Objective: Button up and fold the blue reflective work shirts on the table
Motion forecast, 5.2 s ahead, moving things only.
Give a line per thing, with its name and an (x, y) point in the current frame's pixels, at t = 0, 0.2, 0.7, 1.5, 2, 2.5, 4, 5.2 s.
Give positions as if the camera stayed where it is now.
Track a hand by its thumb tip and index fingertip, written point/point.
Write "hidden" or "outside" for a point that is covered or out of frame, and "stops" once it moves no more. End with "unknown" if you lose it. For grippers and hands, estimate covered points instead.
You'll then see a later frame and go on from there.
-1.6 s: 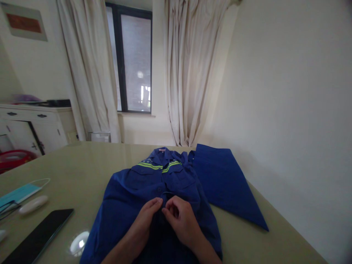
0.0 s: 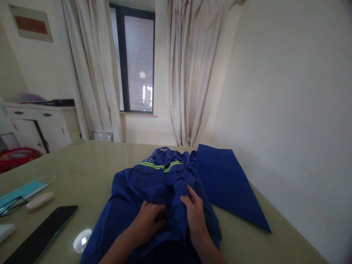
blue work shirt with reflective stripes: (163, 196) (163, 195) (163, 191) (163, 193) (164, 191) (163, 193) (164, 218) (166, 201)
left hand: (164, 223)/(168, 220) (161, 215)/(164, 214) (166, 199)/(169, 197) (163, 204)/(170, 205) (169, 206)/(168, 205) (165, 205)/(169, 203) (102, 263)/(105, 258) (162, 200)/(164, 201)
right hand: (181, 195)/(180, 185) (182, 193)/(181, 189) (171, 197)/(171, 199) (172, 199)/(171, 211) (174, 205)/(167, 207) (169, 199)/(170, 205) outside (172, 196)/(172, 188)

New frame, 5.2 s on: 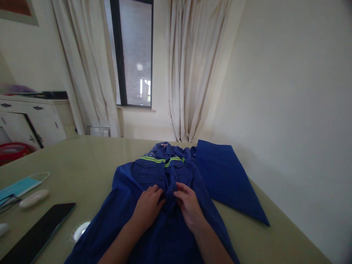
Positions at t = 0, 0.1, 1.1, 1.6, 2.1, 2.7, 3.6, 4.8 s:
blue work shirt with reflective stripes: (166, 198) (166, 199) (164, 204) (166, 203) (164, 201) (166, 202) (157, 215) (160, 206)
left hand: (162, 197)/(164, 198) (160, 197)/(163, 199) (162, 195)/(168, 198) (163, 193)/(167, 193) (164, 192)/(164, 189) (165, 193)/(170, 193) (142, 226)/(147, 211) (159, 190)/(162, 191)
right hand: (173, 194)/(172, 185) (171, 193)/(170, 189) (169, 197)/(165, 197) (169, 193)/(165, 193) (169, 193)/(167, 193) (171, 190)/(170, 193) (168, 213)/(170, 211) (166, 191)/(163, 191)

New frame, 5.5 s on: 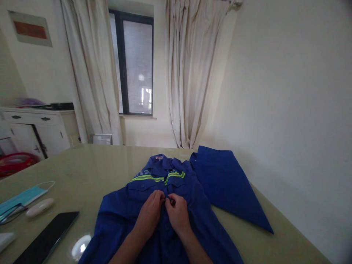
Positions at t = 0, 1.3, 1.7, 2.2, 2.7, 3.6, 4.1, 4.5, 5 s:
left hand: (161, 200)/(165, 202) (161, 198)/(162, 198) (162, 202)/(168, 200) (160, 201)/(163, 203) (159, 202)/(158, 204) (163, 209)/(162, 211) (122, 187)/(125, 185) (151, 200)/(153, 204) (157, 198)/(158, 195)
right hand: (168, 199)/(164, 204) (167, 198)/(164, 200) (167, 196)/(165, 200) (165, 198)/(160, 202) (195, 187)/(201, 185) (167, 191)/(172, 176) (205, 183)/(214, 175) (166, 204)/(165, 193) (167, 204)/(165, 192)

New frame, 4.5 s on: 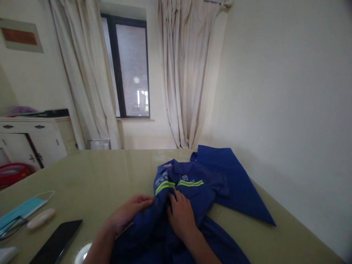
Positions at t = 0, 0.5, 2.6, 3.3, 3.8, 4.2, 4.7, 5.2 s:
blue work shirt with reflective stripes: (163, 213) (165, 213) (159, 216) (157, 217) (164, 217) (161, 209) (162, 215) (165, 221)
left hand: (155, 202)/(157, 205) (160, 200)/(161, 197) unknown
right hand: (170, 205)/(168, 194) (171, 204)/(168, 193) (183, 193)/(183, 185) (185, 195)/(188, 188) (182, 198)/(184, 187) (172, 196)/(172, 190) (189, 197)/(187, 191) (250, 262)/(239, 250)

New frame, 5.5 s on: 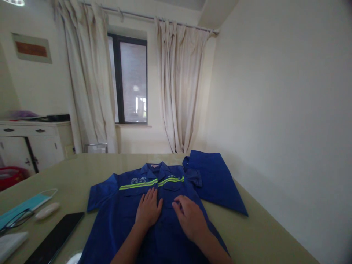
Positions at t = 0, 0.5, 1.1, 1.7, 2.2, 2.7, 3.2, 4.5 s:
blue work shirt with reflective stripes: (162, 214) (159, 223) (158, 217) (157, 221) (157, 220) (158, 219) (159, 217) (158, 216)
left hand: (161, 198)/(158, 190) (159, 211)/(161, 204) (153, 196)/(156, 196) (155, 195)/(158, 193) (155, 194)/(158, 195) (157, 194)/(160, 197) (157, 193)/(160, 195) (158, 192)/(157, 195)
right hand: (176, 202)/(175, 203) (161, 196)/(163, 197) (166, 198)/(165, 200) (163, 196)/(161, 193) (162, 197)/(159, 195) (162, 195)/(160, 194) stops

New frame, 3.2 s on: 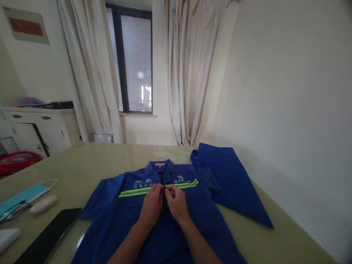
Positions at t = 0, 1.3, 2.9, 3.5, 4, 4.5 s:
blue work shirt with reflective stripes: (163, 219) (162, 217) (162, 219) (162, 216) (159, 225) (158, 228)
left hand: (162, 191)/(165, 193) (163, 189)/(162, 192) (162, 192)/(166, 190) (160, 186)/(160, 185) (160, 201)/(165, 195) (184, 226)/(180, 202)
right hand: (167, 190)/(164, 192) (166, 192)/(164, 193) (166, 189)/(165, 192) (180, 192)/(180, 185) unknown

